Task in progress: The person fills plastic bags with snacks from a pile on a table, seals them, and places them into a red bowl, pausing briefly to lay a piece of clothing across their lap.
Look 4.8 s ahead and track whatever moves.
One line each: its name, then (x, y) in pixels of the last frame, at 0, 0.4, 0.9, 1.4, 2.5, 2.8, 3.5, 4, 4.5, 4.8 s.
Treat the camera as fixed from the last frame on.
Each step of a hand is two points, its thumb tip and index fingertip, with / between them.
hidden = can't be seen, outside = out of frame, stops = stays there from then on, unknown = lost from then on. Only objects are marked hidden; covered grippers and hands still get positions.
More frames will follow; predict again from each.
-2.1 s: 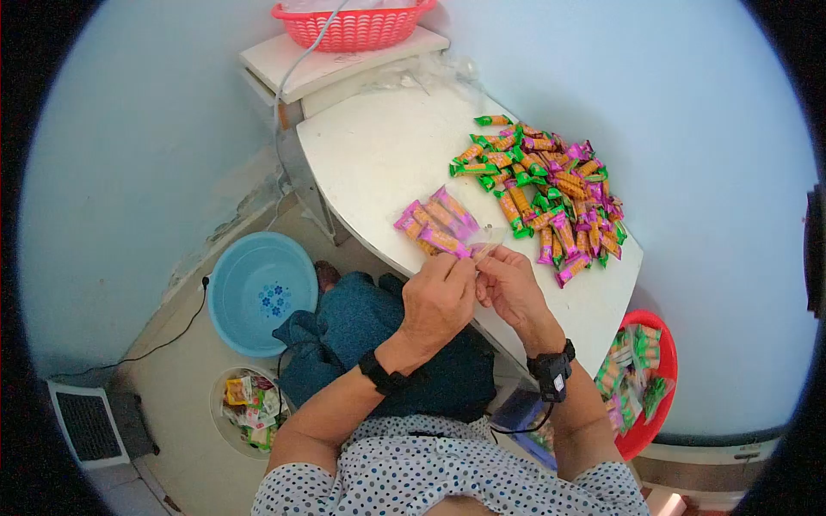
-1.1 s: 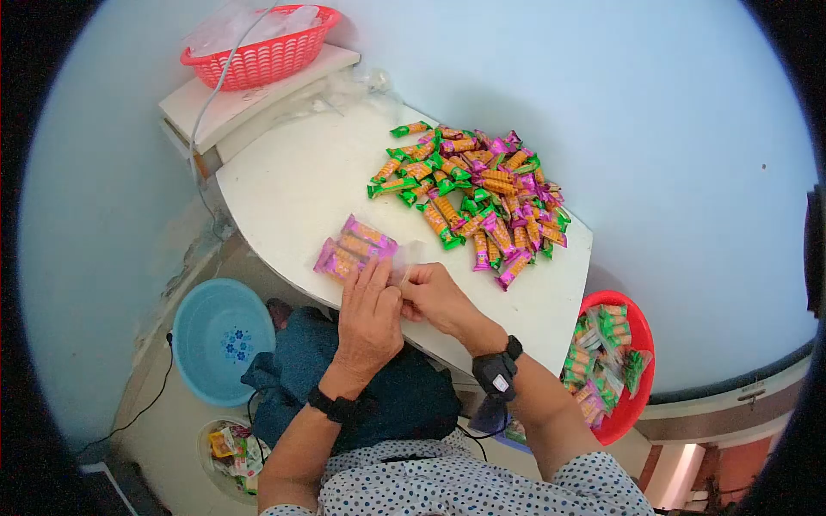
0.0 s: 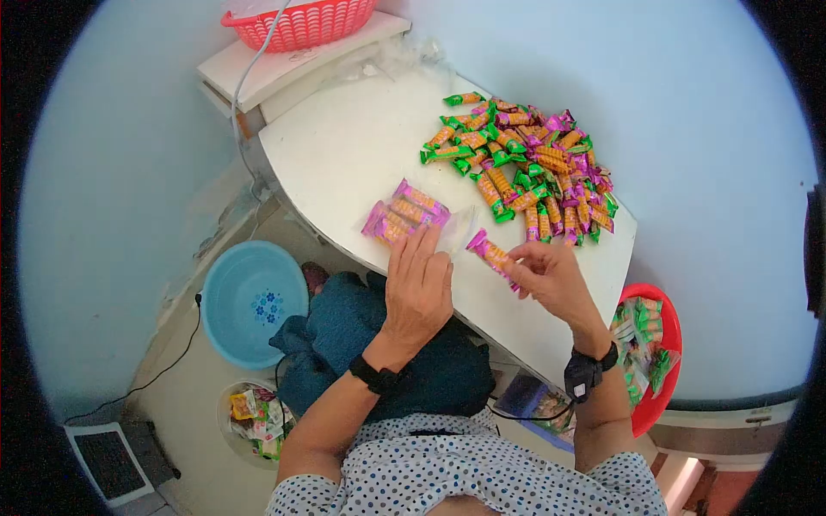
purple-wrapped snack: (497, 259) (462, 251) (443, 238) hidden hidden hidden hidden hidden hidden hidden
purple-wrapped snack: hidden (562, 252) (562, 252) (562, 252) (514, 257) (477, 235) (460, 220) (467, 224) (438, 208) (433, 206)
right hand: (507, 264)/(506, 263) (475, 253)/(466, 254) (452, 235)/(448, 240) (445, 234)/(439, 241) (534, 259)/(520, 249) (508, 228)/(486, 229) (489, 212)/(472, 217) (497, 218)/(481, 221) (461, 220)/(451, 219) (452, 212)/(446, 217)

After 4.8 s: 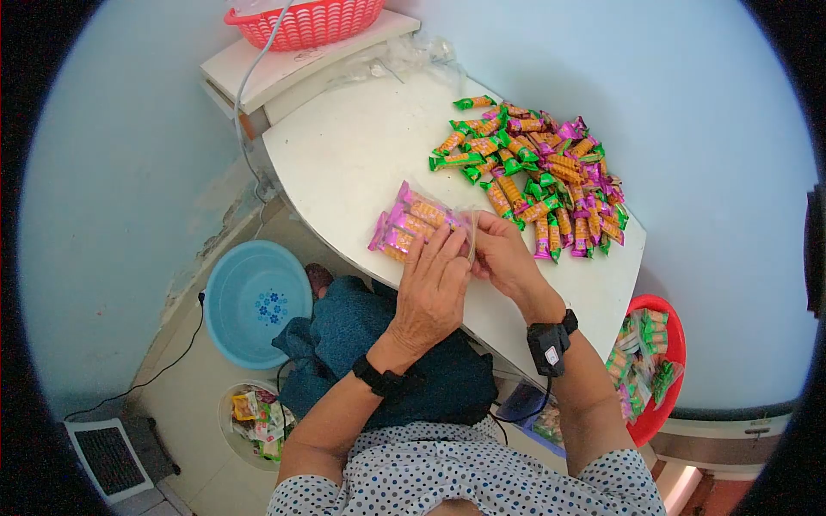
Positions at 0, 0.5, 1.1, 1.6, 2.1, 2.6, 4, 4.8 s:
purple-wrapped snack: (542, 236) (542, 236) (542, 236) (543, 235) (543, 234) (540, 256) (471, 248) hidden
left hand: (466, 272)/(462, 264) (468, 271)/(464, 264) (482, 260)/(463, 212) (462, 258)/(460, 213) (445, 258)/(456, 236) (444, 270)/(457, 247) (474, 258)/(477, 235) (479, 265)/(480, 241)
right hand: (461, 224)/(455, 228) (461, 222)/(458, 233) (455, 234)/(444, 229) (512, 246)/(518, 232) (534, 263)/(550, 242) (548, 275)/(554, 263) (500, 252)/(490, 232) (482, 255)/(484, 235)

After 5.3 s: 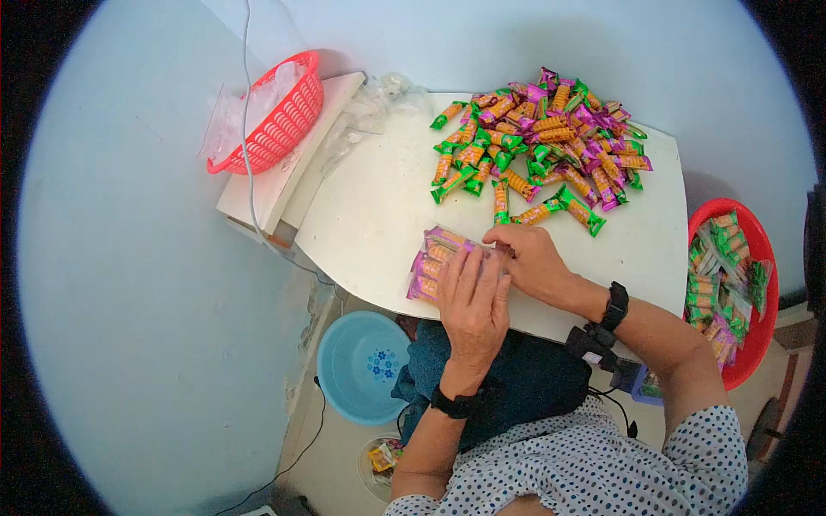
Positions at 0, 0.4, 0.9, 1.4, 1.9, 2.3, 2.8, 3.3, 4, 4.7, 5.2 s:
clear zip bag of purple snacks: (452, 267) (455, 267) (457, 269) (456, 268) (455, 287) (471, 278) (487, 270) (499, 273) (496, 275) stops
left hand: (502, 276)/(493, 254) (487, 309)/(467, 277) (484, 334)/(489, 304) (477, 324)/(484, 304) (393, 301)/(407, 282) (412, 294)/(421, 281) (463, 285)/(438, 249) (489, 271)/(484, 264) (485, 275)/(474, 269) (488, 279)/(478, 272) (490, 278)/(479, 263)
right hand: (492, 254)/(488, 243) (502, 254)/(504, 240) (520, 248)/(500, 239) (522, 256)/(501, 247) (496, 250)/(490, 243) (508, 241)/(500, 240) (521, 238)/(513, 238) (519, 250)/(511, 248) (518, 252)/(512, 247) (514, 259)/(510, 256) (515, 259)/(510, 256)

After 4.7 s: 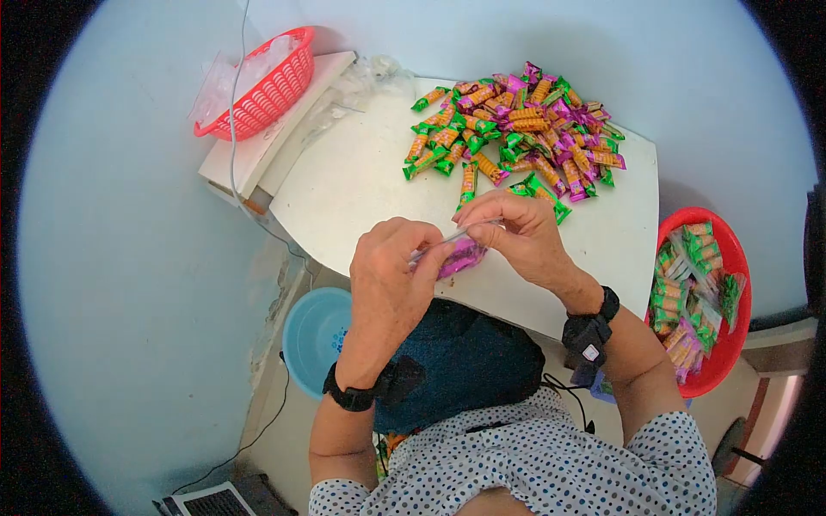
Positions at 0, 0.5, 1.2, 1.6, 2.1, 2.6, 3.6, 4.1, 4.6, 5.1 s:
clear zip bag of purple snacks: (456, 254) (456, 253) (460, 260) (443, 260) (428, 266) (423, 272) (713, 297) (699, 303) stops
left hand: (443, 247)/(432, 239) (445, 246)/(434, 230) (446, 250)/(441, 248) (399, 260)/(392, 256) (424, 254)/(414, 249) (418, 255)/(412, 260) (383, 287)/(385, 274) (388, 283)/(388, 274) (385, 273)/(384, 262) (352, 207)/(349, 199)
right hand: (470, 230)/(466, 227) (470, 231)/(466, 227) (464, 242)/(463, 237) (469, 231)/(467, 229) (469, 245)/(467, 241) (460, 240)/(456, 233) (736, 296)/(735, 291) (731, 297)/(738, 300) (703, 246)/(707, 235) (389, 219)/(378, 228)

